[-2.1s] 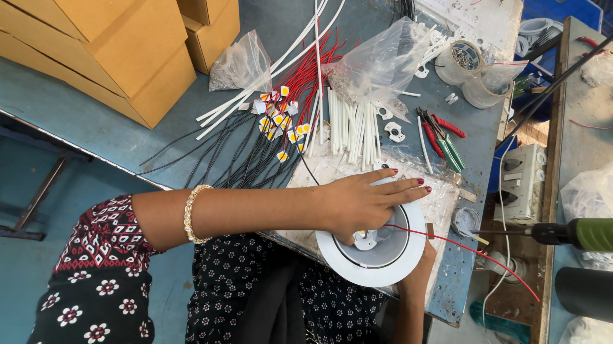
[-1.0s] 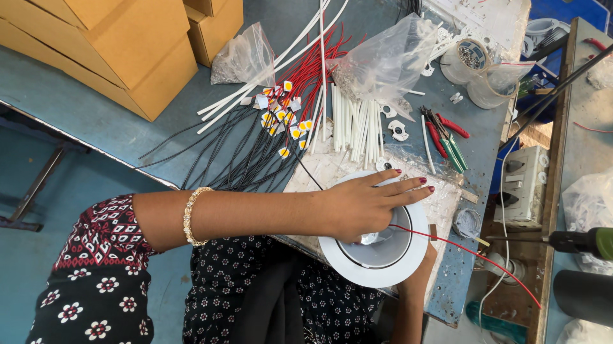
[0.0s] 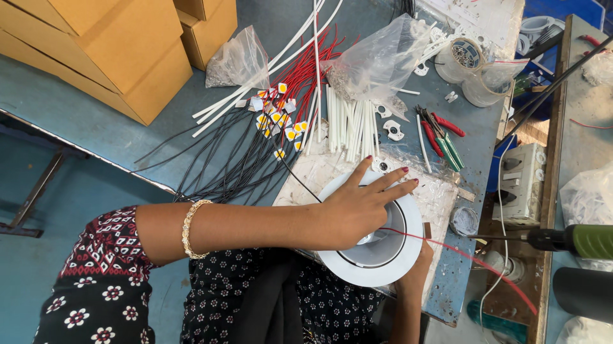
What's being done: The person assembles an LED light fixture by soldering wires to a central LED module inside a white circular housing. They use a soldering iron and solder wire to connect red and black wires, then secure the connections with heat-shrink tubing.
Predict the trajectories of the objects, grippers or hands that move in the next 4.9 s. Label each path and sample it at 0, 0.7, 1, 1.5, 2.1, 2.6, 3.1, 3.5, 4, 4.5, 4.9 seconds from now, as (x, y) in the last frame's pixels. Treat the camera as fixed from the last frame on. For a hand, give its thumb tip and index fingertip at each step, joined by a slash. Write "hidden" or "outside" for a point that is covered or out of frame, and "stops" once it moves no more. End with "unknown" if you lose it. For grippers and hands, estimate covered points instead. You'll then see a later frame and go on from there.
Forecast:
left hand: (360, 224)/(370, 220) (354, 223)/(354, 226) (353, 226)/(356, 224) (350, 226)/(353, 223) (346, 236)/(354, 222) (347, 234)/(355, 221) (350, 228)/(355, 222) (354, 228)/(358, 222) (365, 228)/(365, 219) (365, 230)/(367, 217) (361, 227)/(365, 218)
right hand: (400, 236)/(400, 228) (400, 236)/(398, 230) (399, 237)/(399, 226) (412, 232)/(412, 225) (417, 216)/(415, 208) (407, 207)/(411, 204) (446, 271)/(445, 257) (410, 249)/(410, 232) (382, 234)/(382, 222) (377, 236)/(375, 211) (404, 222)/(401, 209)

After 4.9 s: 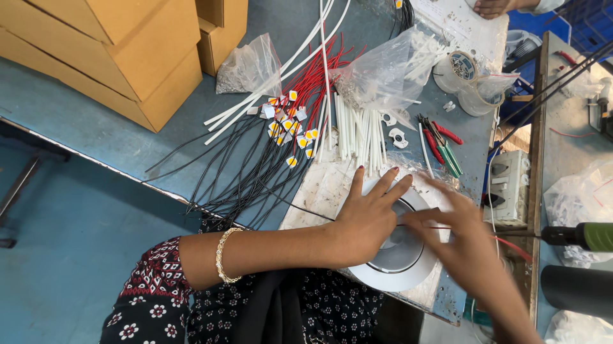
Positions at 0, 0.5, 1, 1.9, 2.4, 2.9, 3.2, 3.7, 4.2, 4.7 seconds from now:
green electric screwdriver: (584, 236) (593, 253) (569, 315) (536, 239) (531, 220) (521, 187) (521, 178) (520, 171) (520, 183) (522, 175)
right hand: (416, 233)/(413, 220) (612, 286)/(605, 253) outside outside/(567, 223) outside/(537, 199) (595, 243)/(511, 179) (582, 222)/(512, 170) (570, 195)/(498, 164) (587, 241)/(500, 170) (591, 216)/(505, 170)

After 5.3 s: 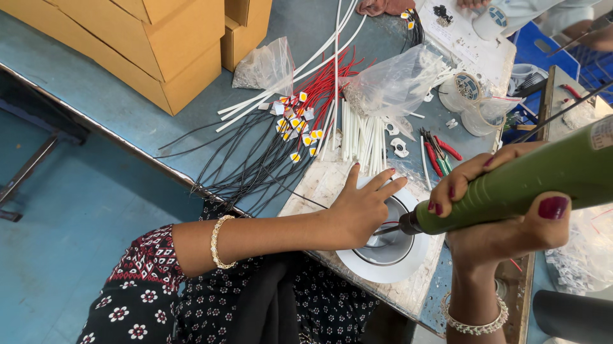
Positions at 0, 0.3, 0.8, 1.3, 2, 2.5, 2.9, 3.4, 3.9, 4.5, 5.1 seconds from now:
green electric screwdriver: (515, 184) (513, 173) (513, 180) (533, 212) outside outside outside outside (550, 326) (524, 277) (516, 270)
left hand: (364, 227)/(366, 220) (368, 227)/(366, 222) (367, 226)/(367, 221) (362, 227)/(364, 222) outside (434, 250)/(438, 229) (433, 244)/(449, 227) outside (371, 220)/(397, 214) (367, 218)/(391, 210) (367, 222)/(390, 211)
right hand: (553, 199)/(494, 166) (538, 187)/(481, 163) (527, 192)/(477, 171) outside/(534, 200) outside outside outside outside outside/(565, 300) (584, 303)/(540, 282) (579, 290)/(541, 279)

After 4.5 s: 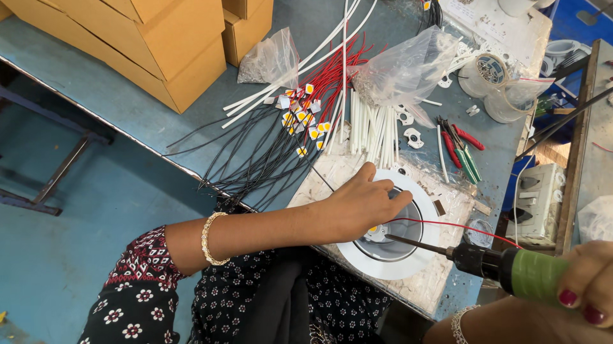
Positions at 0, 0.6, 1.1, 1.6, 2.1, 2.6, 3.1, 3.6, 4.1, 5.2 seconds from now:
green electric screwdriver: (541, 274) (532, 267) (539, 263) (547, 266) (529, 239) (525, 198) (509, 171) (499, 117) (494, 113) (537, 200)
left hand: (370, 210)/(395, 201) (370, 213)/(394, 202) (382, 230)/(391, 212) (381, 232)/(384, 207) (376, 226)/(394, 209) (364, 216)/(395, 204) (360, 209)/(391, 201) (350, 217)/(351, 180) (354, 225)/(358, 183) (351, 225)/(354, 182)
right hand: (612, 306)/(561, 281) (606, 290)/(561, 277) (611, 286)/(568, 281) outside/(577, 289) outside/(589, 246) outside/(521, 174) (574, 223)/(483, 153) (475, 155)/(429, 143) (472, 157)/(426, 143) (609, 227)/(517, 179)

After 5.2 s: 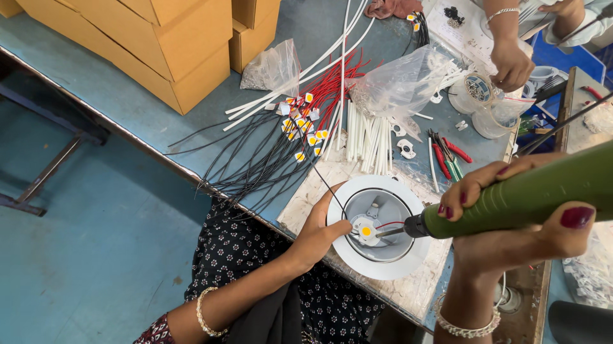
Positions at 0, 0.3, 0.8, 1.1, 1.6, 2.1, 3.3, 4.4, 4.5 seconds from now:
white circular light housing: (378, 226) (380, 230) (378, 240) (381, 243) (391, 239) (392, 246) (374, 233) (382, 235) (383, 235)
green electric screwdriver: (522, 197) (494, 173) (573, 258) outside outside stops
red wire: (391, 224) (391, 224) (391, 224) (391, 224) (391, 224) (427, 247) hidden (352, 166) (360, 161)
black wire: (324, 182) (324, 182) (324, 182) (324, 182) (324, 182) (324, 182) (324, 182) (419, 256) (402, 272)
left hand: (350, 226)/(353, 185) (352, 234)/(355, 189) (350, 224)/(363, 189) (356, 225)/(376, 190) (354, 228)/(350, 191) (321, 197)/(351, 181) (350, 197)/(357, 193) (335, 178)/(335, 179) (342, 193)/(345, 194)
right hand: (582, 215)/(504, 180) (548, 229)/(490, 183) outside/(579, 235) outside (471, 266)/(474, 245) (432, 212)/(419, 200) (360, 208)/(369, 219) (471, 233)/(446, 220) (424, 227)/(409, 219)

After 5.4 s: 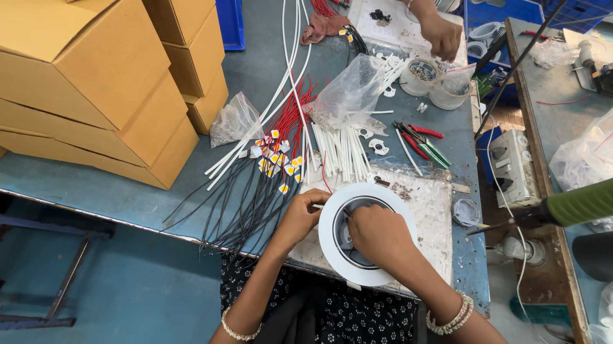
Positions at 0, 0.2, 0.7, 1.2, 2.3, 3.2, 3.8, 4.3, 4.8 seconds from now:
black wire: hidden hidden (314, 176) (341, 179) hidden hidden hidden hidden hidden
left hand: (332, 209)/(337, 203) (333, 208)/(336, 200) (282, 155)/(281, 152) (344, 209)/(343, 208) (342, 227)/(348, 217) (349, 230)/(353, 217) (351, 219)/(352, 215) (355, 233)/(356, 214) (345, 234)/(345, 227)
right hand: (351, 220)/(363, 232) (349, 216)/(358, 226) (375, 201)/(379, 178) (387, 218)/(406, 213) (392, 219)/(408, 216) (375, 230)/(374, 225) (374, 239)/(364, 228) (362, 240)/(364, 227) (359, 242)/(363, 233)

